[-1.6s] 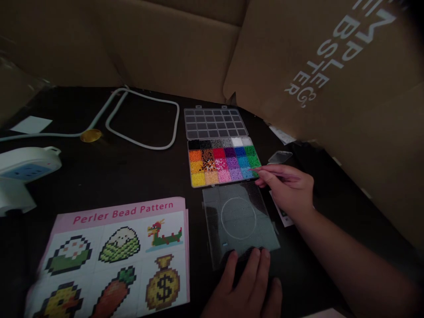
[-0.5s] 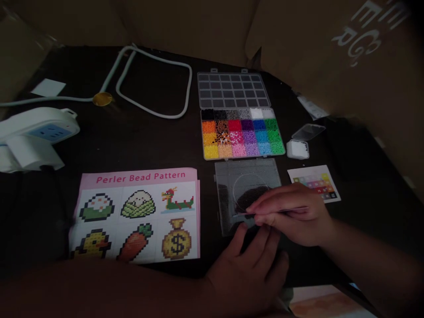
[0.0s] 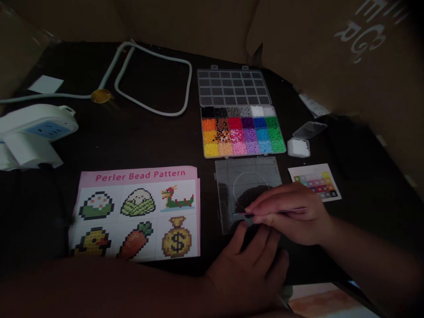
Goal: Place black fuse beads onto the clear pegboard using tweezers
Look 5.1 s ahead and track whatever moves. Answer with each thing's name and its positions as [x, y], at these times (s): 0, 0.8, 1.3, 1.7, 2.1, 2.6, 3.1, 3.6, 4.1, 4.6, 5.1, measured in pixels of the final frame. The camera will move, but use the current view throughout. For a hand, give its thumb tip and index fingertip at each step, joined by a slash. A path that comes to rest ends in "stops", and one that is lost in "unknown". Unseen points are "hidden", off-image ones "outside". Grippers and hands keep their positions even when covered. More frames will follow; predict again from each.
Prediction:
pink tweezers: [273, 211] [273, 211] [282, 200] [312, 147] [304, 148] stops
left hand: [281, 275]/[287, 253] [280, 273]/[287, 254] [280, 274]/[286, 252] [277, 264]/[283, 248] [277, 264]/[282, 248] [277, 264]/[282, 248] [276, 264]/[282, 248] [277, 265]/[282, 248] [278, 264]/[283, 248] [278, 264]/[282, 248] [276, 260]/[281, 246]
right hand: [256, 217]/[251, 221] [256, 217]/[253, 220] [262, 204]/[262, 203] [292, 141]/[292, 138] [282, 142]/[282, 142] stops

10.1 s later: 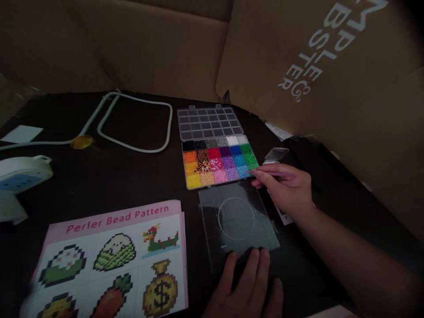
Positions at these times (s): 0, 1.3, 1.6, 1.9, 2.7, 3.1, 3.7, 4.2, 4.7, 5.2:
pink tweezers: [271, 173] [274, 175] [273, 174] [271, 175] [271, 175] [270, 175] [270, 175] [274, 174] [264, 232] [260, 238]
right hand: [254, 171]/[255, 170] [257, 176]/[259, 172] [256, 175]/[258, 173] [254, 175]/[256, 174] [255, 177]/[255, 174] [254, 175]/[254, 174] [254, 176]/[255, 174] [257, 174]/[258, 173] [246, 239]/[246, 244] [244, 247]/[243, 253]

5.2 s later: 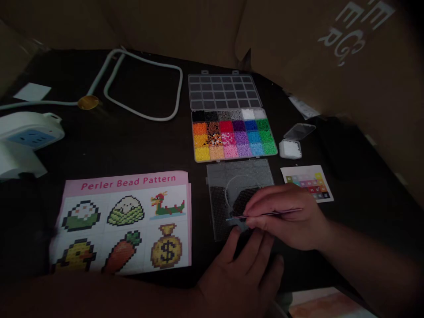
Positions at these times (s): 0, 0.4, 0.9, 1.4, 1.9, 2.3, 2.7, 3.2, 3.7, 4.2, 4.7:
pink tweezers: [268, 213] [266, 214] [266, 215] [267, 214] [305, 160] [299, 149] [296, 151] stops
left hand: [275, 285]/[281, 260] [275, 285]/[282, 260] [274, 284]/[282, 259] [274, 283]/[281, 260] [273, 273]/[278, 255] [271, 267]/[278, 253] stops
right hand: [249, 220]/[247, 225] [247, 220]/[245, 226] [248, 221]/[246, 225] [248, 221]/[247, 225] [277, 161]/[282, 156] [274, 146]/[281, 145] [272, 148]/[277, 147] stops

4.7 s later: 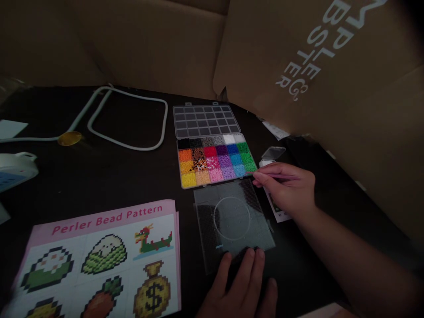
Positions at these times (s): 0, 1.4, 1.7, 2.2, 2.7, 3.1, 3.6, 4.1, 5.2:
pink tweezers: [274, 176] [277, 175] [277, 175] [276, 175] [276, 175] [276, 172] [275, 173] [274, 173] [265, 236]
left hand: [268, 301]/[272, 280] [268, 296]/[272, 277] [268, 295]/[272, 278] [269, 296]/[272, 278] [269, 298]/[271, 278] [268, 295]/[271, 278] [268, 296]/[271, 280] [268, 296]/[272, 279] [274, 313]/[275, 282]
right hand: [254, 173]/[257, 174] [256, 172]/[258, 173] [256, 172]/[258, 173] [255, 172]/[258, 172] [255, 171]/[259, 171] [256, 168]/[261, 168] [256, 169]/[261, 169] [254, 169]/[260, 169] [248, 239]/[247, 243]

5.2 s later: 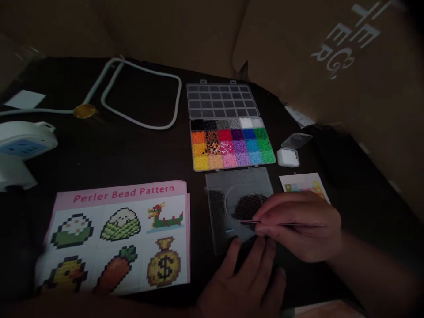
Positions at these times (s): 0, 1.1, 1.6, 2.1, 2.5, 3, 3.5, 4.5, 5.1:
pink tweezers: [282, 223] [272, 233] [270, 232] [270, 232] [272, 231] [297, 178] [287, 178] [284, 181] [288, 175]
left hand: [277, 295]/[281, 268] [277, 298]/[284, 272] [277, 296]/[285, 272] [276, 295]/[283, 270] [277, 295]/[284, 271] [276, 292]/[281, 269] [275, 286]/[281, 266] [275, 287]/[283, 266] [275, 282]/[281, 264]
right hand: [261, 225]/[261, 229] [252, 238]/[250, 242] [251, 237]/[250, 243] [252, 238]/[252, 245] [251, 238]/[250, 243] [275, 180]/[280, 174] [267, 179]/[270, 175] [263, 181]/[267, 180] [266, 172]/[270, 167]

